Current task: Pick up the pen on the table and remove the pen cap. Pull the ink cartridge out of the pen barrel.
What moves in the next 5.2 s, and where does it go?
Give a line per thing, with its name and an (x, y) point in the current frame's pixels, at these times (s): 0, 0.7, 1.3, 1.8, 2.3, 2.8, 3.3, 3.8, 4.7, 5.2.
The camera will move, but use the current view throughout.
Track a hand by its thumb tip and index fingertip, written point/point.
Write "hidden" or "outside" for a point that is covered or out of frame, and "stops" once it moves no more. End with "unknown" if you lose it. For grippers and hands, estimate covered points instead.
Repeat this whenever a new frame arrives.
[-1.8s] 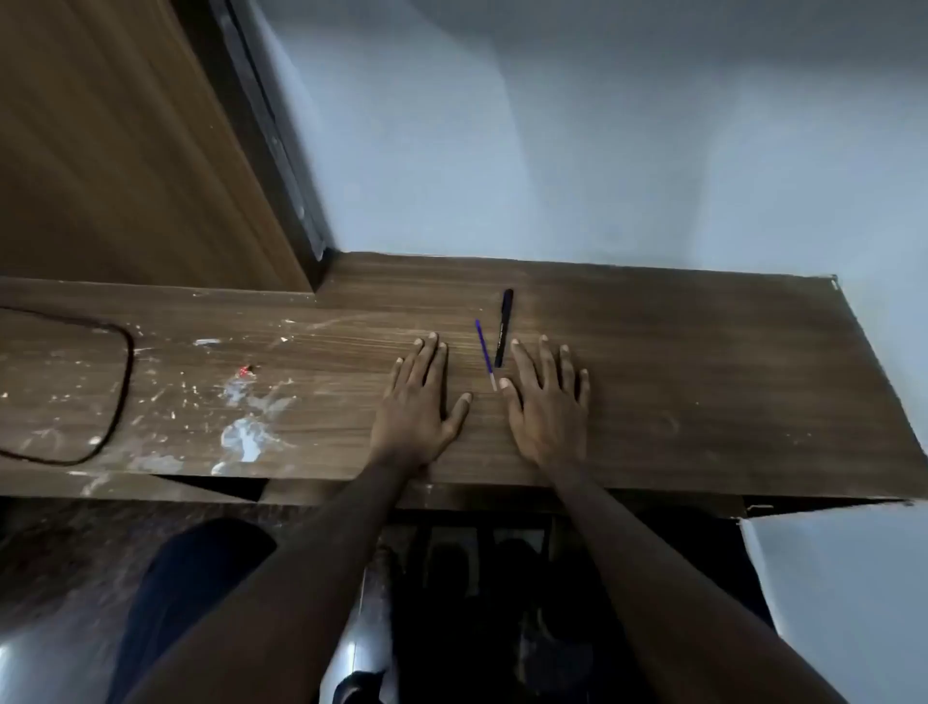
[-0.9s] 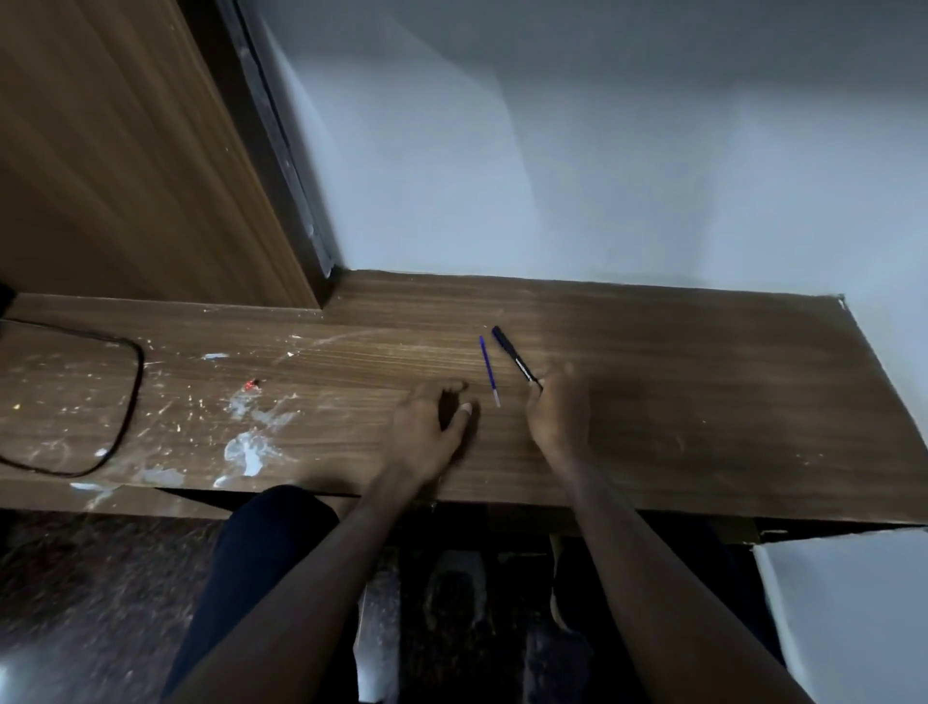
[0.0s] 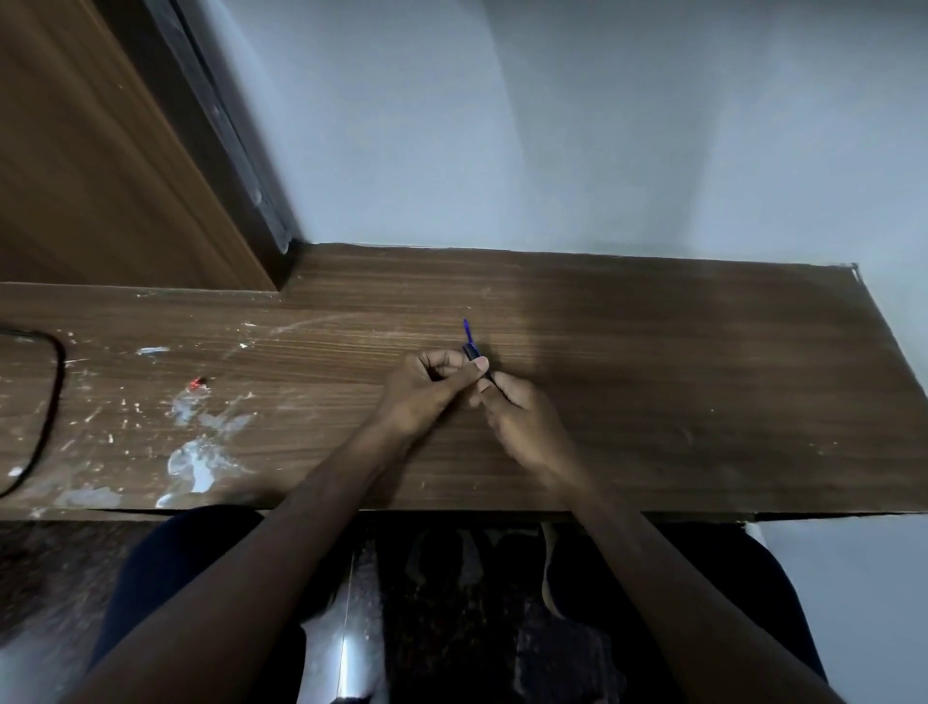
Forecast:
black pen barrel: (497, 389) (500, 391) (508, 384) (490, 389) (501, 386) (496, 387) (495, 386) (498, 382) (511, 390) (517, 382)
dark blue pen cap: (474, 356) (453, 343) (419, 357) hidden hidden hidden hidden hidden (468, 394) (468, 394)
blue-tipped pen grip section: hidden (480, 370) (493, 347) (470, 337) (477, 350) (465, 339) (471, 348) (474, 338) (431, 334) (459, 380)
left hand: (486, 362)/(483, 389) (461, 345)/(457, 368) (438, 357)/(409, 359) (470, 337)/(488, 338) (478, 320)/(497, 344) (493, 336)/(484, 337) (473, 319)/(474, 331) (470, 352)/(487, 331) (445, 332)/(425, 336) (476, 383)/(443, 372)
right hand: (483, 382)/(473, 408) (470, 389)/(496, 398) (496, 371)/(482, 378) (481, 369)/(459, 389) (483, 376)/(472, 386) (476, 379)/(470, 394) (480, 378)/(469, 389) (480, 375)/(467, 387) (488, 385)/(486, 398) (495, 374)/(492, 389)

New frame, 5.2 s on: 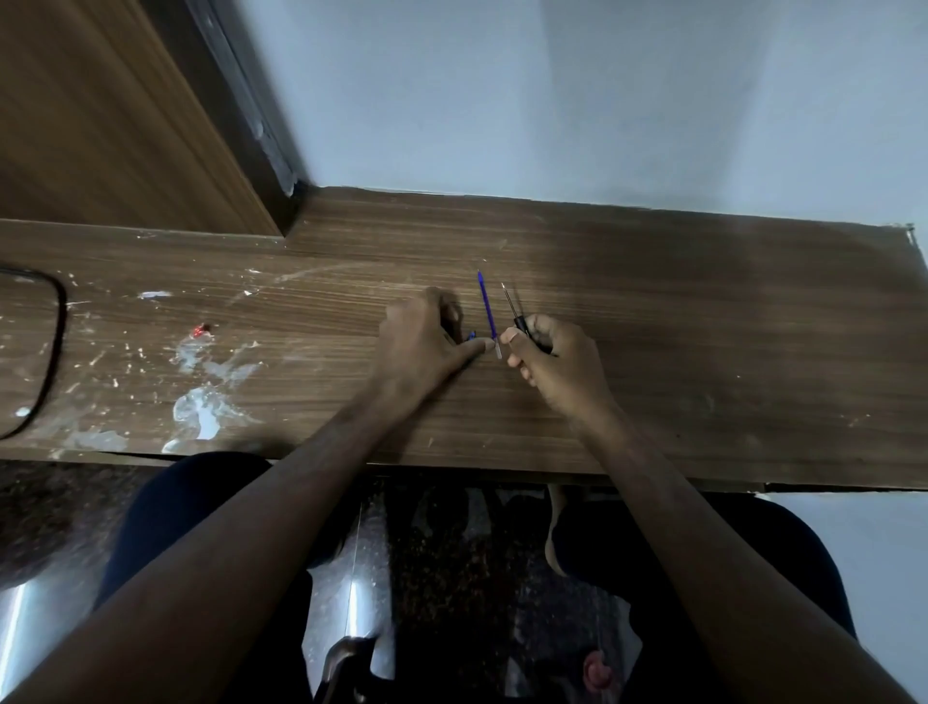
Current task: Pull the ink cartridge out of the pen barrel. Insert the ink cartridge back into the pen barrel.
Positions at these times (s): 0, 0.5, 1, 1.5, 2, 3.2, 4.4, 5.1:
black pen barrel: (532, 340) (520, 361) (581, 370) (577, 360) (562, 337) (524, 324) (538, 320) (524, 331)
black ink cartridge: (510, 300) (502, 312) (507, 325) (514, 307) stops
blue ink cartridge: (489, 312) (489, 312) (489, 312) (489, 312) (492, 306) (492, 244) (518, 264) (508, 301)
left hand: (488, 340)/(454, 327) (504, 309)/(501, 320) (497, 287)/(491, 299) (509, 280)/(476, 297) (492, 307)/(459, 303) (479, 248)/(490, 277) (510, 287)/(508, 298) (464, 358)/(439, 345)
right hand: (509, 330)/(506, 346) (510, 345)/(498, 357) (570, 342)/(556, 350) (567, 338)/(553, 346) (544, 323)/(539, 325) (506, 316)/(492, 325) (519, 308)/(506, 312) (505, 320)/(502, 312)

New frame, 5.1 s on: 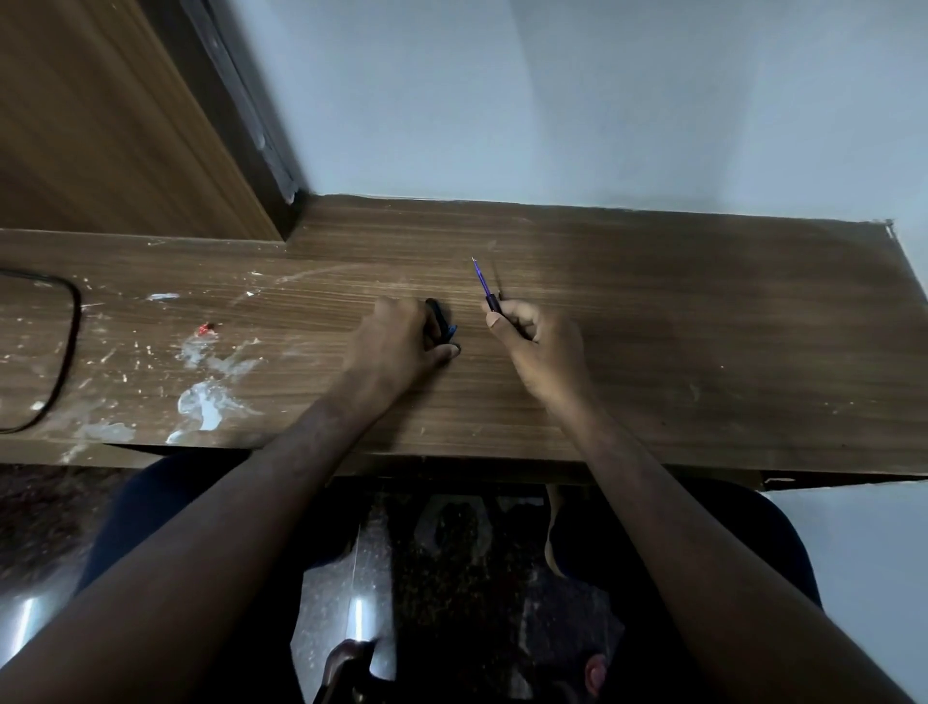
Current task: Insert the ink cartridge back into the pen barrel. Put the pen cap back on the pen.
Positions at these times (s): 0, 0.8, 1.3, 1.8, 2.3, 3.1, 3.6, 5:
black pen barrel: (510, 322) (484, 349) (482, 354) (485, 354) (485, 353) (496, 331) (499, 323) (488, 325)
blue-tipped pen grip section: (451, 332) (435, 266) (443, 270) (438, 264) (438, 265) (471, 289) (471, 284) (465, 281)
blue ink cartridge: (483, 282) (467, 295) (463, 301) (462, 300) (463, 298) hidden hidden hidden
left hand: (454, 350)/(431, 339) (430, 263)/(430, 255) (441, 264)/(440, 261) (435, 257)/(433, 254) (435, 257)/(432, 254) (472, 286)/(471, 285) (469, 290)/(474, 284) (461, 290)/(467, 280)
right hand: (491, 311)/(489, 306) (474, 333)/(481, 323) (471, 338)/(477, 328) (473, 337)/(478, 329) (475, 337)/(479, 327) (486, 323)/(485, 317) (483, 321)/(493, 314) (493, 300)/(478, 315)

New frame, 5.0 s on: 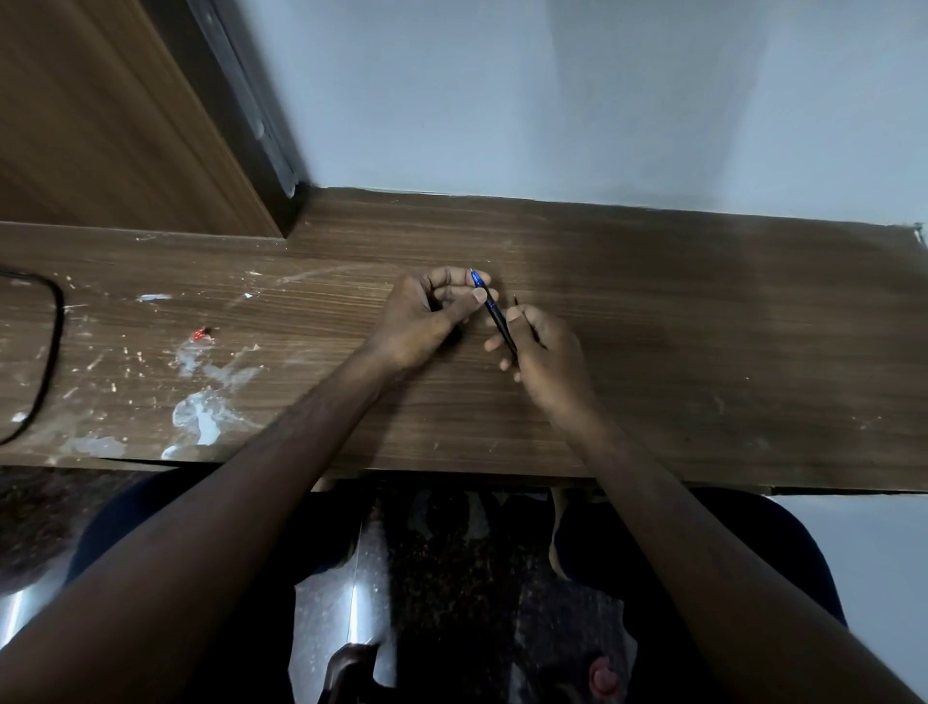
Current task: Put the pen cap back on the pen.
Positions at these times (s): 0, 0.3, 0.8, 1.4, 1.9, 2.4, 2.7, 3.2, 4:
black pen barrel: (506, 334) (508, 334) (509, 323) (521, 324) (507, 356) (490, 364) (490, 362) (500, 366) (476, 353)
dark blue pen cap: (450, 325) (450, 325) (450, 325) (450, 325) (450, 288) (446, 271) (451, 273) (479, 297) (471, 295)
blue-tipped pen grip section: (481, 287) (483, 287) (477, 281) (486, 289) (485, 299) (464, 312) (466, 311) hidden hidden
left hand: (478, 297)/(484, 286) (477, 298)/(484, 288) (475, 277)/(485, 280) (446, 281)/(418, 288) (457, 296)/(448, 297) (452, 265)/(439, 257) (459, 269)/(443, 259) (485, 293)/(471, 288) (475, 316)/(461, 316)
right hand: (512, 309)/(495, 323) (514, 305)/(498, 320) (500, 313)/(489, 316) (511, 317)/(502, 317) (495, 336)/(495, 331) (475, 350)/(481, 342) (477, 346)/(481, 339) (488, 340)/(491, 334) (520, 330)/(529, 322)

